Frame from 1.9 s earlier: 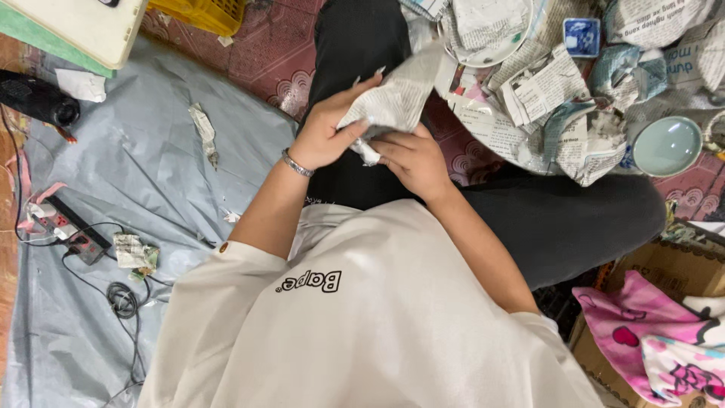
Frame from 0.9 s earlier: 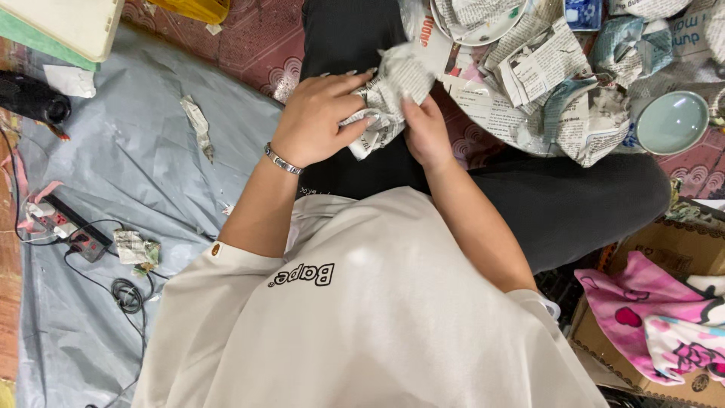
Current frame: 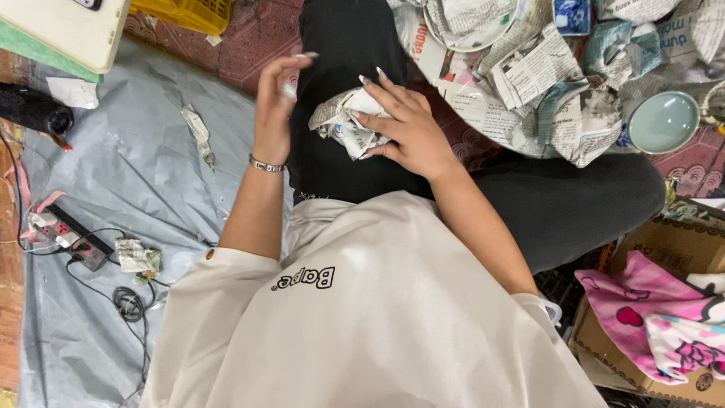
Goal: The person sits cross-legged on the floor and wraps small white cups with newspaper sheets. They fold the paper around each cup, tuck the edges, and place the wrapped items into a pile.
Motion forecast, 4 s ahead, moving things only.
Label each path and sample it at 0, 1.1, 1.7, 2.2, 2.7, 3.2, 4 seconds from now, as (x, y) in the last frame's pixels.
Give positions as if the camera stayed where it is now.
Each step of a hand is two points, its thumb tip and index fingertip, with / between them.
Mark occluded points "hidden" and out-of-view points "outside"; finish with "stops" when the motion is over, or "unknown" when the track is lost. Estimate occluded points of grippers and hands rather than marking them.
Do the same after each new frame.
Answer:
small cup wrapped in newspaper: (351, 121) (401, 129) (385, 189) (383, 194) (396, 170) (395, 181) (406, 170)
left hand: (299, 105)/(300, 63) (407, 126)/(415, 101) (410, 152)/(419, 148) (414, 169)/(429, 147) (403, 136)/(414, 122) (405, 123)/(421, 130) (395, 92)/(404, 73)
right hand: (367, 157)/(356, 120) (403, 151)/(413, 141) (368, 211)/(381, 189) (363, 205)/(363, 190) (369, 185)/(394, 169) (397, 156)/(407, 176) (410, 157)/(407, 127)

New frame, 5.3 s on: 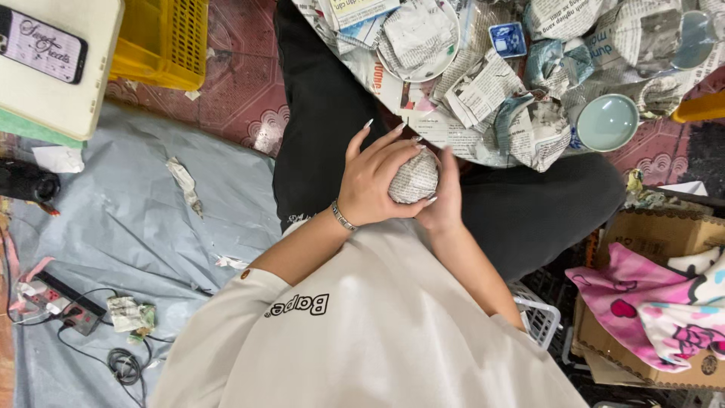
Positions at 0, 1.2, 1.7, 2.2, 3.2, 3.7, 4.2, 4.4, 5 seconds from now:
small cup wrapped in newspaper: (413, 178) (538, 1) outside outside stops
folded newspaper sheet: (484, 90) (484, 90) (484, 90) (484, 90) (469, 96) (487, 108) (491, 111) (475, 121) (491, 101)
left hand: (426, 197)/(416, 149) (394, 153)/(388, 99) (380, 116)/(394, 93) (389, 108)/(399, 96) (452, 82)/(437, 87) (454, 64)/(446, 63) (459, 121)/(478, 53) (460, 130)/(479, 70) (450, 100)/(468, 90)
right hand: (451, 145)/(420, 132) outside outside unknown

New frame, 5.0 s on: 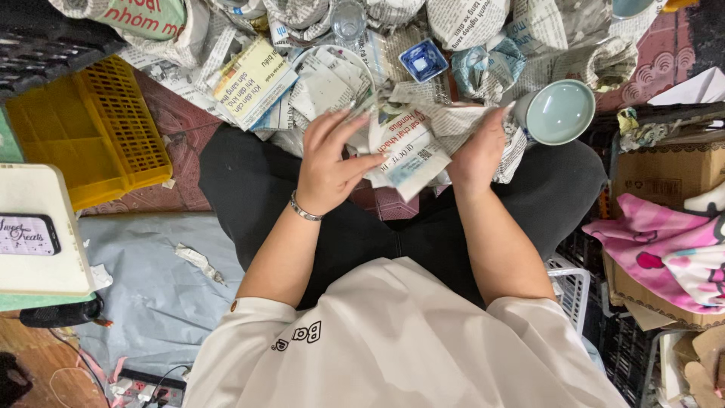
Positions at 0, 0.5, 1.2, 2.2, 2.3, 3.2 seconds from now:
folded newspaper sheet: (413, 145) (381, 142) (397, 155) (551, 75) (501, 62) (447, 87)
left hand: (371, 164)/(381, 156) (300, 117)/(304, 105) (380, 165)/(380, 126) (352, 131)/(352, 108) (355, 133)/(357, 113) (374, 149)/(375, 137)
right hand: (502, 112)/(468, 108) (501, 114)/(463, 108) (414, 169)/(411, 125) (467, 126)/(532, 108) (454, 124)/(504, 88) (428, 165)/(437, 136)

